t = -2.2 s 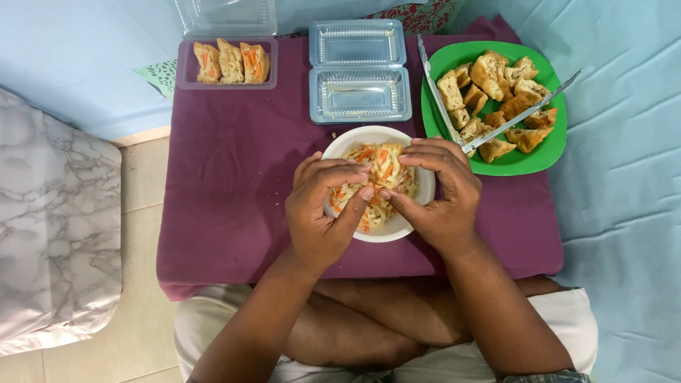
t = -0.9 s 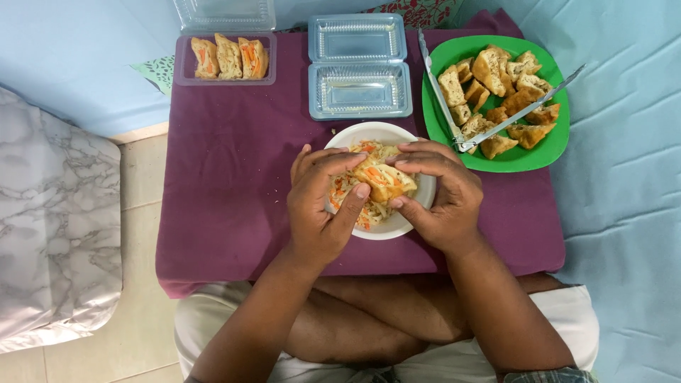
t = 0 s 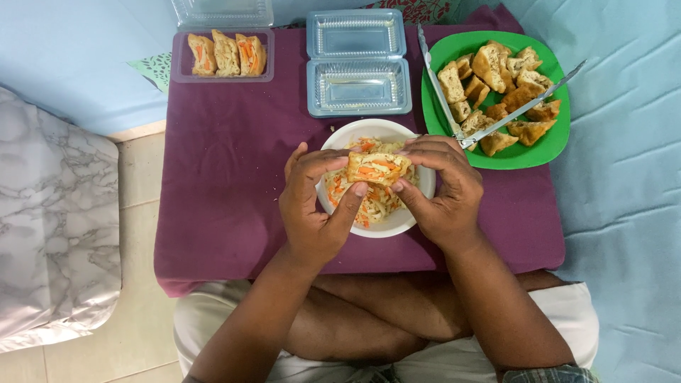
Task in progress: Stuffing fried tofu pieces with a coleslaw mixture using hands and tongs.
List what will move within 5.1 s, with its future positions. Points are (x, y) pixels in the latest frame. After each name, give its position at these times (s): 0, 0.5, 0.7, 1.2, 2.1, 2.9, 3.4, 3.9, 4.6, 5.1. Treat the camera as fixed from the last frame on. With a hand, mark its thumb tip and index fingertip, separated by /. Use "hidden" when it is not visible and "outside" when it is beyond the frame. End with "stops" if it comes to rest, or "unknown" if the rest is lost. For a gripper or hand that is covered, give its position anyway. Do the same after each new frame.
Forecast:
left hand: (362, 182)/(345, 163) (365, 184)/(345, 169) (366, 184)/(346, 168) (369, 185)/(343, 156) (371, 188)/(357, 156) (369, 186)/(350, 162) (377, 187)/(351, 165) (378, 190)/(359, 169) (362, 182)/(362, 172) (364, 182)/(360, 172)
right hand: (390, 178)/(406, 160) (390, 177)/(404, 160) (390, 180)/(402, 161) (382, 184)/(401, 152) (391, 171)/(408, 156) (388, 173)/(411, 157) (377, 183)/(401, 161) (380, 180)/(406, 158) (381, 180)/(408, 162) (375, 190)/(407, 159)

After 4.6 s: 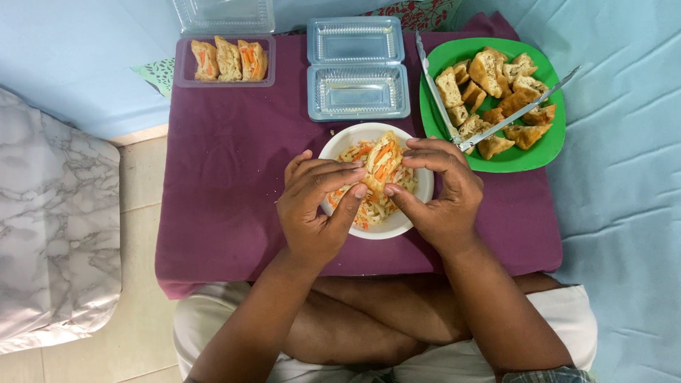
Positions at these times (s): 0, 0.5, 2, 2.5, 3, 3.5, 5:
coleslaw-stuffed fried tofu piece: (382, 162) (381, 162) (388, 181) (389, 188) (369, 94) (344, 78) (342, 87)
left hand: (362, 184)/(362, 174) (365, 184)/(360, 174) (379, 207)/(355, 156) (386, 218)/(372, 174) (359, 109)/(350, 58) (335, 88)/(330, 53) (324, 92)/(333, 68)
right hand: (381, 182)/(407, 164) (375, 192)/(407, 162) (392, 200)/(404, 170) (392, 213)/(408, 176) (370, 135)/(383, 64) (372, 90)/(351, 60) (373, 102)/(352, 68)

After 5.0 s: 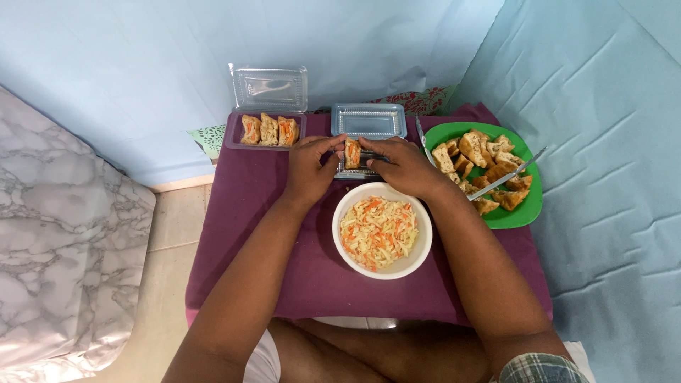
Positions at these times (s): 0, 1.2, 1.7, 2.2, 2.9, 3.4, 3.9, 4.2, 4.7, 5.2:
fried tofu wedge: (511, 199) (511, 199) (511, 199) (511, 199) (511, 199) (511, 199) (510, 196) (520, 196) (503, 223) (520, 202)
left hand: (338, 155)/(346, 138) (327, 145)/(339, 124) (337, 163)/(332, 133) (382, 259)/(364, 183) (506, 315)/(496, 257) (547, 268)/(537, 213) (542, 251)/(521, 199) (541, 253)/(517, 197) (534, 266)/(518, 213) (527, 266)/(515, 218)
right hand: (376, 166)/(360, 140) (371, 150)/(365, 114) (396, 214)/(399, 168) (423, 318)/(397, 210) (567, 232)/(575, 196) (559, 225)/(559, 197) (539, 220)/(543, 211) (565, 223)/(567, 211) (565, 250)/(584, 235) (574, 238)/(599, 217)

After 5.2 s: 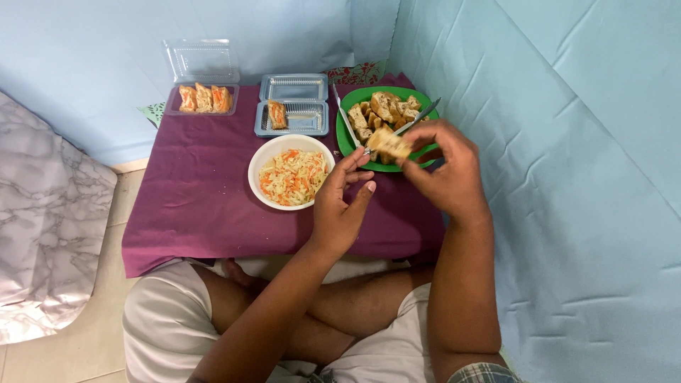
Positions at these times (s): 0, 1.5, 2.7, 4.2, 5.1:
fried tofu wedge: hidden hidden hidden (397, 130) (392, 144)
left hand: (372, 184)/(363, 149) (380, 167)/(382, 122) (381, 166)/(382, 126) (388, 156)/(385, 127) (386, 151)/(380, 131)
right hand: (400, 159)/(408, 140) (392, 140)/(399, 136) (397, 139)/(401, 143) (411, 140)/(412, 137) (400, 154)/(400, 128)

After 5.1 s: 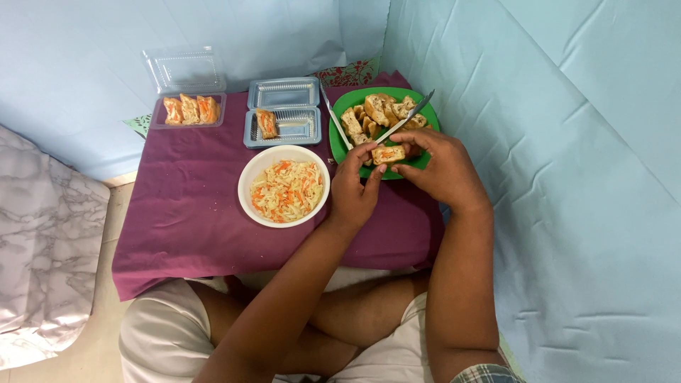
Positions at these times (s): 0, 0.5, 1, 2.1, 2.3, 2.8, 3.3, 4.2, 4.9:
fried tofu wedge: (388, 154) (394, 151) (401, 146) hidden hidden hidden hidden hidden hidden
large fried tofu piece: (378, 109) (378, 109) (378, 109) (378, 109) (378, 109) (377, 109) (374, 111) (302, 195) (248, 212)
left hand: (382, 164)/(374, 143) (381, 166)/(374, 143) (371, 176)/(366, 139) (364, 184)/(364, 139) (363, 183)/(363, 136) (364, 180)/(358, 133) (368, 180)/(359, 133) (306, 210)/(291, 187) (264, 216)/(242, 196)
right hand: (397, 167)/(395, 139) (404, 159)/(404, 144) (410, 155)/(402, 139) (382, 167)/(384, 158) (391, 150)/(395, 142) (387, 129)/(391, 121) (391, 124)/(393, 122) (326, 194)/(328, 181) (287, 212)/(299, 186)

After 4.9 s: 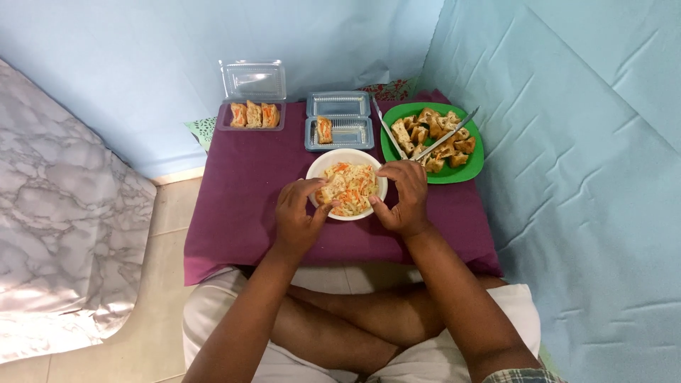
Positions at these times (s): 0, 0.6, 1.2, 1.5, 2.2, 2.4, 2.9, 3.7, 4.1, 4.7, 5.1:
large fried tofu piece: (328, 196) (349, 201) (348, 200) (348, 197) (348, 203) (349, 204) (351, 206) stops
left hand: (339, 201)/(323, 182) (345, 201)/(323, 183) (344, 199)/(324, 181) (343, 198)/(323, 180) (352, 214)/(341, 192) (351, 214)/(342, 193) (351, 215)/(344, 193) (350, 215)/(343, 191) (351, 216)/(344, 192) (353, 219)/(339, 193) (347, 219)/(336, 191)
right hand: (367, 195)/(376, 175) (356, 210)/(366, 167) (355, 208)/(366, 165) (355, 206)/(365, 165) (351, 219)/(360, 175) (351, 217)/(356, 183) (348, 217)/(356, 187) (350, 217)/(361, 190) stops

